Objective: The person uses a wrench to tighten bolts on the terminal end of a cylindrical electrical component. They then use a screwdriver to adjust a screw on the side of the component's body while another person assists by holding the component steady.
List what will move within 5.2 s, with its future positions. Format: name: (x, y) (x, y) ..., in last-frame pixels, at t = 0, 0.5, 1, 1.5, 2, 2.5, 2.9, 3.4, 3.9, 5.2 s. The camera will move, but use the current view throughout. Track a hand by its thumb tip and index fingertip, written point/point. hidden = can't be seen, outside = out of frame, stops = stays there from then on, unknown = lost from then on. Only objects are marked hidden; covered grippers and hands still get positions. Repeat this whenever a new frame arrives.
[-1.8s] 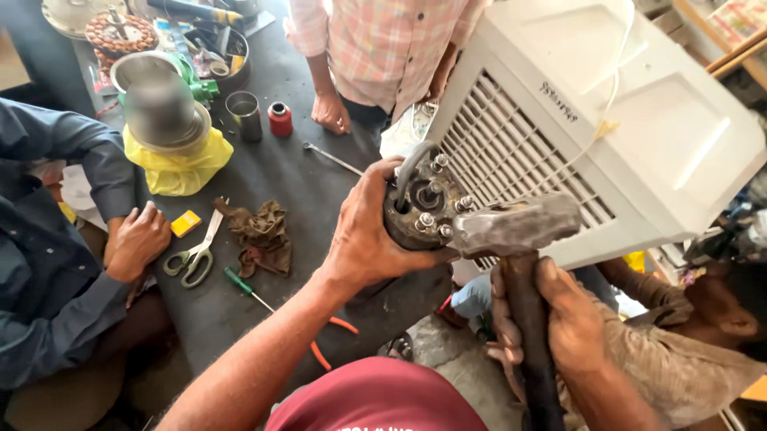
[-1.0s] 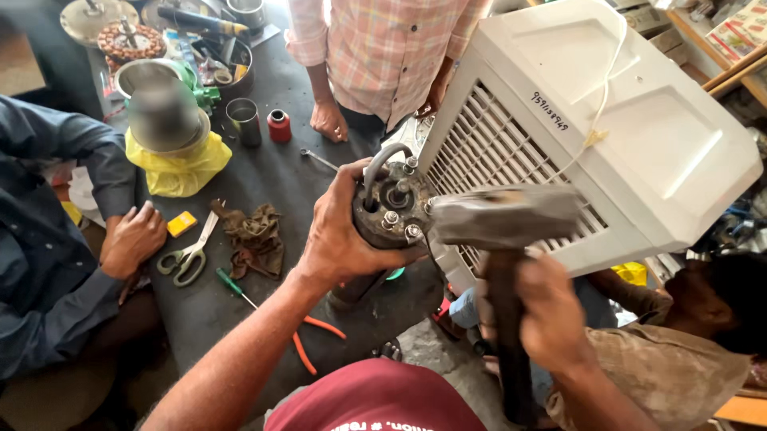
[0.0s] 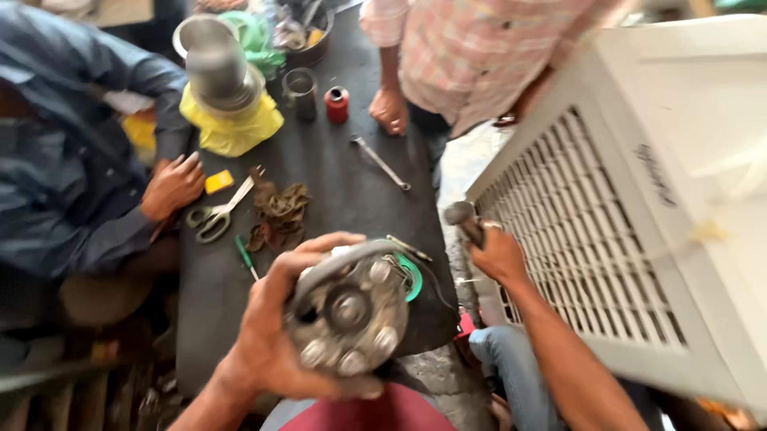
cylindrical metal motor with bolts and cable: (348, 311) (386, 301) (396, 277) (371, 284) (365, 289) (365, 277) (367, 272) (386, 283) (401, 289) (385, 318)
small sledgehammer: (473, 230) (356, 209) stops
steel ring wrench: (380, 163) (393, 165) (528, 153) (451, 337) (462, 369) (448, 354) (406, 378) (492, 394) (510, 345) (490, 404)
green-handled screwdriver: (248, 261) (248, 261) (248, 261) (248, 261) (248, 261) (248, 261) (248, 261) (248, 261) (248, 261) (241, 212)
left hand: (376, 393)/(339, 259) (359, 310)/(363, 286) (437, 348)/(368, 225) (405, 355)/(348, 236) (393, 353)/(353, 233) (400, 337)/(345, 231) (400, 332)/(347, 227) (394, 345)/(369, 202) (332, 294)/(325, 205) (75, 215)/(211, 237)
right hand: (467, 242)/(482, 227) (393, 180)/(403, 167) (542, 162)/(530, 162) (490, 324)/(485, 314) (467, 342)/(475, 330) (472, 363)/(476, 330) (450, 426)/(462, 385) (532, 386)/(519, 355) (538, 339)/(533, 317) (493, 380)/(501, 359)

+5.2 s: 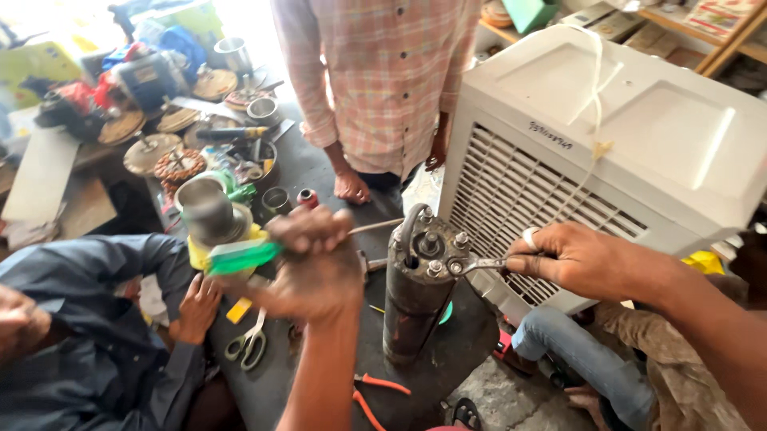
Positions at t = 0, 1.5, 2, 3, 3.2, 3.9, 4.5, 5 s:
cylindrical metal motor with bolts and cable: (419, 285) hidden hidden (377, 276) (381, 278) (386, 263) stops
steel ring wrench: (503, 262) hidden hidden (441, 225) (442, 224) (472, 216) (459, 220) (473, 222)
green-handled screwdriver: (300, 243) hidden hidden (331, 187) (334, 184) (333, 180) (349, 188) (352, 184)
left hand: (202, 286)/(294, 255) (480, 244)/(469, 249) (482, 258)/(467, 262) (322, 157)/(333, 180) (323, 154)/(333, 171) (315, 151)/(326, 154) (325, 152)/(336, 161) (329, 144)/(348, 169)
right hand: (505, 269)/(505, 266) outside outside (444, 225)/(455, 225) (448, 222)/(454, 224) (474, 216)/(470, 216) (456, 223)/(459, 221) (457, 223)/(458, 221)

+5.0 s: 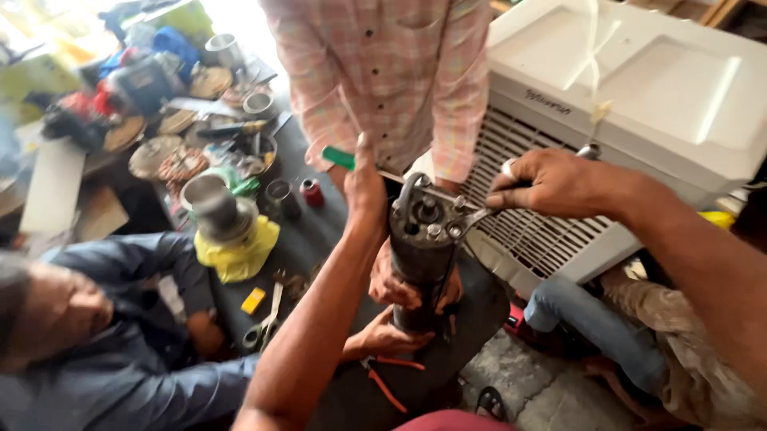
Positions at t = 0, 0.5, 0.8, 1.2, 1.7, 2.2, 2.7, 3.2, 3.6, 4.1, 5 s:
cylindrical metal motor with bolts and cable: (422, 251) (416, 244) (415, 246) (416, 225) (411, 224) (404, 216) (408, 218) (409, 224) (412, 216) (432, 214) (417, 202)
steel ring wrench: (503, 201) (502, 193) (501, 201) (505, 204) (499, 247) (471, 202) (496, 202) (481, 276) (506, 222) (515, 202) (463, 332)
green-handled screwdriver: (381, 174) (380, 174) (384, 177) (409, 178) stops
left hand: (357, 137)/(376, 160) (355, 136)/(379, 162) (368, 143)/(385, 160) (428, 255)/(408, 185) (425, 258)/(389, 181) (431, 227)/(380, 184) (427, 222)/(383, 187) (441, 250)/(387, 187) (425, 230)/(391, 185) (446, 224)/(404, 188) (458, 226)/(385, 172)
right hand: (488, 204)/(488, 201) (496, 212)/(483, 192) (495, 211)/(492, 192) (493, 219)/(496, 199) (500, 252)/(506, 235) (474, 198)/(475, 195) (507, 207)/(495, 193) (520, 301)/(521, 280) (524, 228)/(518, 219) (541, 203)/(530, 185) (524, 289)/(514, 259)

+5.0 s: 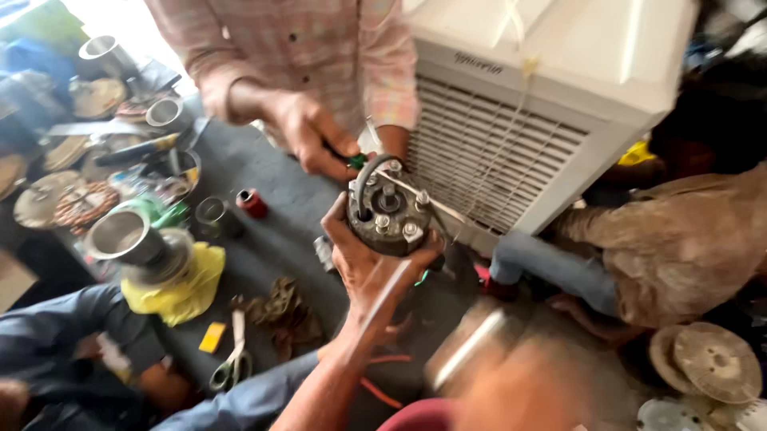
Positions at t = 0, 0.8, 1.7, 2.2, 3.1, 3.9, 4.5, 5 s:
cylindrical metal motor with bolts and cable: (389, 215) (392, 240) (380, 227) (367, 238) (371, 224) (362, 235) (367, 225) (359, 226)
steel ring wrench: (467, 347) (457, 213) (472, 216) (463, 266) (466, 255) (462, 266) (465, 276) (457, 265)
left hand: (437, 233)/(349, 189) (404, 247)/(357, 209) (390, 232)/(347, 189) (382, 241)/(342, 196) (385, 238)/(341, 192) (402, 265)/(377, 243) (396, 264)/(377, 242) (394, 262)/(371, 240)
right hand: (520, 290)/(504, 259) (503, 187)/(440, 202) (527, 206)/(505, 196) (526, 279)/(497, 256) (548, 285)/(502, 254) (547, 299)/(481, 257) (541, 328)/(495, 277) (528, 295)/(477, 259)

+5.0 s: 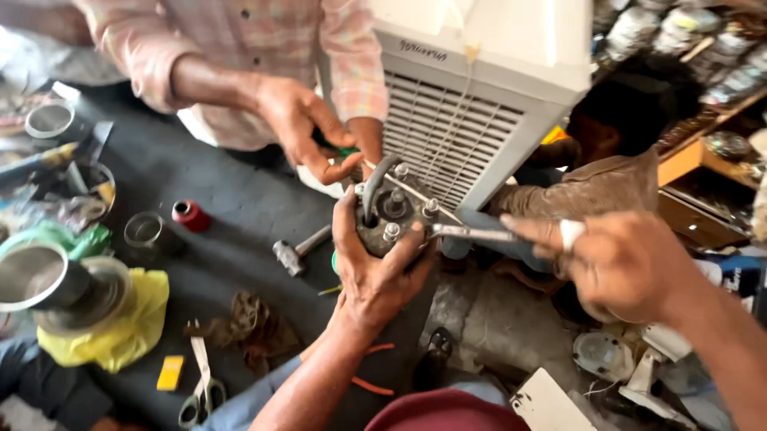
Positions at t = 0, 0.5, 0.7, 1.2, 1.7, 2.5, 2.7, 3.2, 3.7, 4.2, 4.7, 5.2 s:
cylindrical metal motor with bolts and cable: (393, 215) (394, 214) (387, 214) (392, 218) (396, 218) (401, 221) (401, 218) (399, 217) (404, 226) (407, 228) (402, 219) (392, 232)
steel ring wrench: (491, 236) (495, 234) (495, 239) (492, 229) (498, 236) (500, 224) (498, 231) (499, 242) (507, 247) (504, 238) (499, 237) (508, 225)
left hand: (431, 245)/(416, 226) (435, 243)/(413, 230) (439, 240)/(413, 230) (435, 245)/(415, 229) (438, 243)/(417, 234) (439, 246)/(419, 230) (442, 244)/(418, 232) (440, 252)/(416, 236) (447, 257)/(421, 233) (451, 254)/(421, 240) (444, 257)/(417, 238) (433, 258)/(389, 231)
right hand: (567, 251)/(511, 227) (561, 249)/(508, 219) (555, 259)/(518, 240) (551, 236)/(505, 219) (559, 253)/(513, 219) (558, 221)/(516, 213) (556, 234)/(519, 224) (556, 267)/(530, 236) (553, 248)/(526, 234) (564, 238)/(527, 222) (573, 246)/(548, 223) (572, 231)/(586, 216)

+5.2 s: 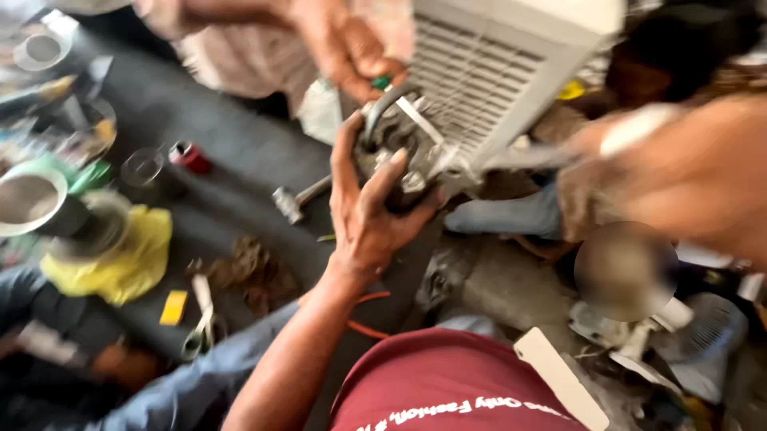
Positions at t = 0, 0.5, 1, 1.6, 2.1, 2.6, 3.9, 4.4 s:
cylindrical metal motor with bolts and cable: (399, 156) (411, 151) (404, 125) (396, 220) (398, 244) (386, 190) (398, 142) (387, 157)
small sledgehammer: (302, 196) (302, 196) (302, 196) (299, 159) (307, 164) (236, 150) (265, 116) (265, 116)
steel ring wrench: (527, 158) (443, 162) (293, 149) (279, 102) (279, 102) (239, 115) (288, 81) (288, 81)
green-handled screwdriver: (407, 108) (407, 108) (407, 108) (407, 108) (407, 108) (247, 81) (246, 121) (246, 121)
small yellow tester screwdriver: (326, 237) (326, 237) (326, 237) (326, 237) (326, 237) (326, 237) (317, 160) (365, 84)
marker pen: hidden hidden hidden (331, 152) (333, 151) (287, 135) (302, 109) (302, 109)
left hand: (440, 189)/(397, 151) (454, 177)/(362, 108) (436, 132)/(355, 128) (381, 253)/(371, 232) (418, 291)/(401, 283) (422, 230)/(407, 219) (428, 169)/(405, 159) (415, 181)/(324, 155)
right hand: (592, 173)/(610, 158) (455, 169)/(453, 163) (348, 165)/(332, 142) (346, 158)/(321, 129) (338, 163)/(309, 146) (248, 143)/(235, 127) (336, 211)/(318, 205) (432, 199)/(424, 202)

